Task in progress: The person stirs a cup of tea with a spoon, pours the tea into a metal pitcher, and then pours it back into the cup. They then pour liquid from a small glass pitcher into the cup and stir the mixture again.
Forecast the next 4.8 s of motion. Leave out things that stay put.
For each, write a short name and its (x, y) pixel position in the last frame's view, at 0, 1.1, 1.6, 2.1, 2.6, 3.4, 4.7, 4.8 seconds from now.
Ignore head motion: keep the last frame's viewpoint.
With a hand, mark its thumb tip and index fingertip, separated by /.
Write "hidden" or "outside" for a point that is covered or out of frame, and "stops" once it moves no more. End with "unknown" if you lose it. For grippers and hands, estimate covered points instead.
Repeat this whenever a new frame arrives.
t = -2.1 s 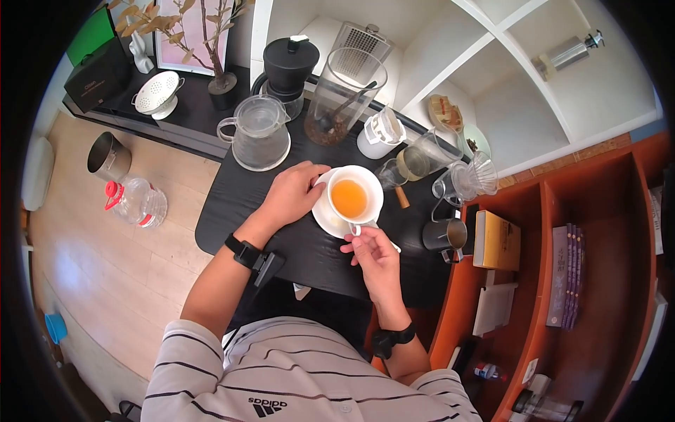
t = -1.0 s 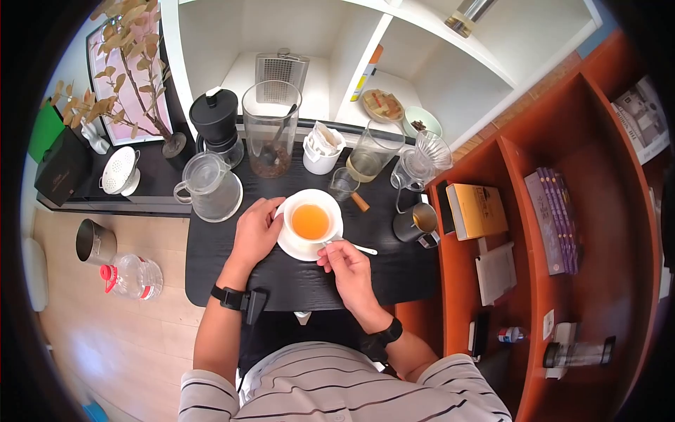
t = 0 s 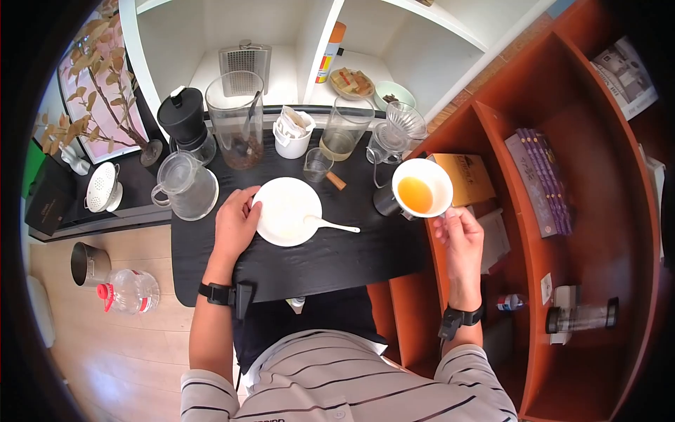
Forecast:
white teacup: (422, 188) (435, 180) (433, 176) (431, 177) (394, 180) (285, 198) stops
right hand: (447, 209)/(438, 216) (457, 192)/(455, 203) (454, 190)/(457, 195) (446, 196)/(451, 195) (424, 199)/(416, 203) (311, 210)/(304, 220) (324, 213)/(321, 220) (338, 212)/(336, 218)

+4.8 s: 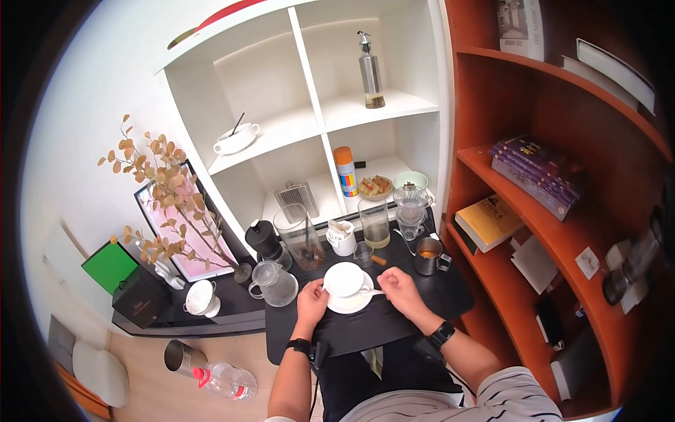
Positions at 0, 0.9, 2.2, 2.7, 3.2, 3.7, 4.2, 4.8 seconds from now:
right hand: (377, 277)/(378, 283) (399, 274)/(403, 280) stops

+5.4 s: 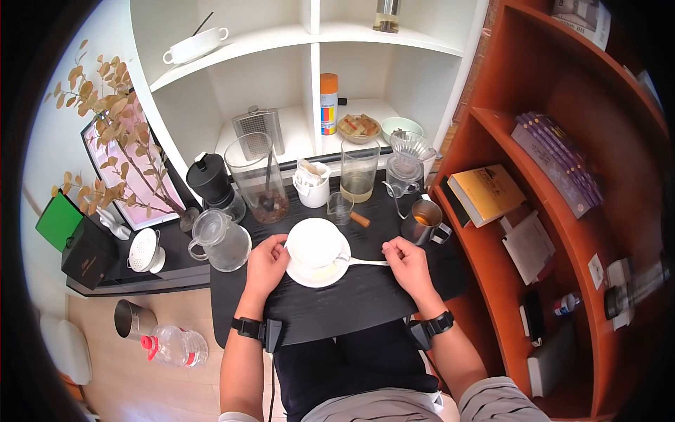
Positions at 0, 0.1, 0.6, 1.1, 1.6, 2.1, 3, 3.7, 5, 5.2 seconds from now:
metal gooseneck pitcher: (422, 222) (422, 222) (422, 222) (422, 222) (422, 222) (422, 222) (422, 222) (417, 222) (410, 217) (410, 210)
right hand: (384, 245)/(388, 251) (385, 245)/(387, 251) (471, 225)/(465, 226) (452, 219)/(444, 223) (444, 216)/(442, 217) (444, 216)/(441, 215) (445, 218)/(439, 220) (440, 228)/(431, 243) (437, 205)/(446, 229) (437, 195)/(447, 220)

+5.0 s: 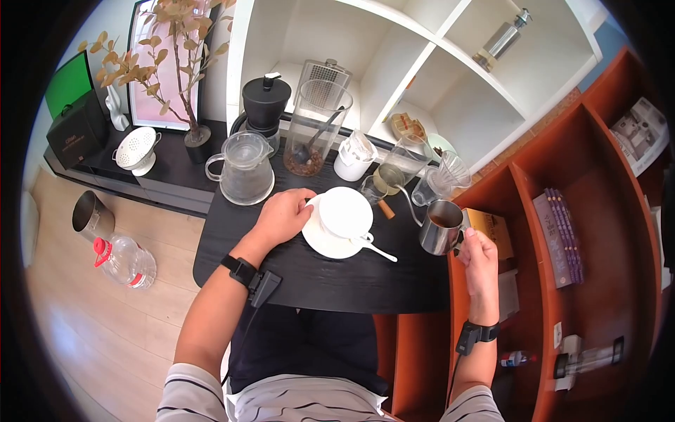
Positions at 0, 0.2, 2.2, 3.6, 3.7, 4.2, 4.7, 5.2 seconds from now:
metal gooseneck pitcher: (441, 227) (446, 221) (451, 206) (442, 207) (436, 209) (444, 206) (433, 230) (429, 241)
right hand: (470, 227)/(469, 250) (475, 218)/(475, 242) (477, 193)/(479, 216) (468, 196)/(466, 218) (462, 199)/(460, 220) (473, 201)/(472, 225) (462, 238)/(452, 256) (450, 254)/(439, 269)

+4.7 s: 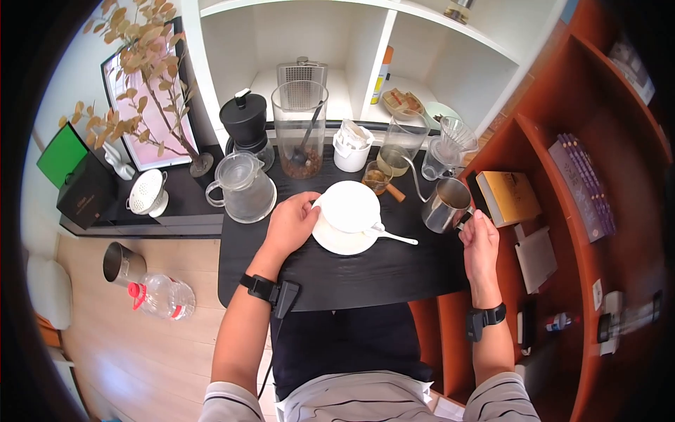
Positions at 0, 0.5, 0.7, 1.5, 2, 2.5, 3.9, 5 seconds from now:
right hand: (478, 208)/(471, 230) (471, 226)/(462, 244) (469, 225)/(459, 243) (479, 231)/(471, 240) (479, 229)/(469, 243) (483, 229)/(471, 243) (476, 230)/(466, 244) (474, 234)/(467, 249)

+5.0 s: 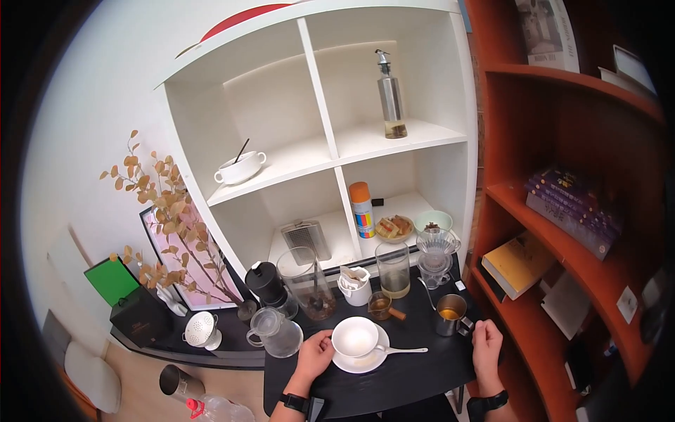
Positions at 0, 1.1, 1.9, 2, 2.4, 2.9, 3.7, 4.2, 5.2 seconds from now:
right hand: (477, 322)/(475, 337) (388, 314)/(390, 304) (395, 317)/(401, 303) (396, 316)/(400, 306) (392, 318)/(399, 314) (392, 318)/(399, 318) stops

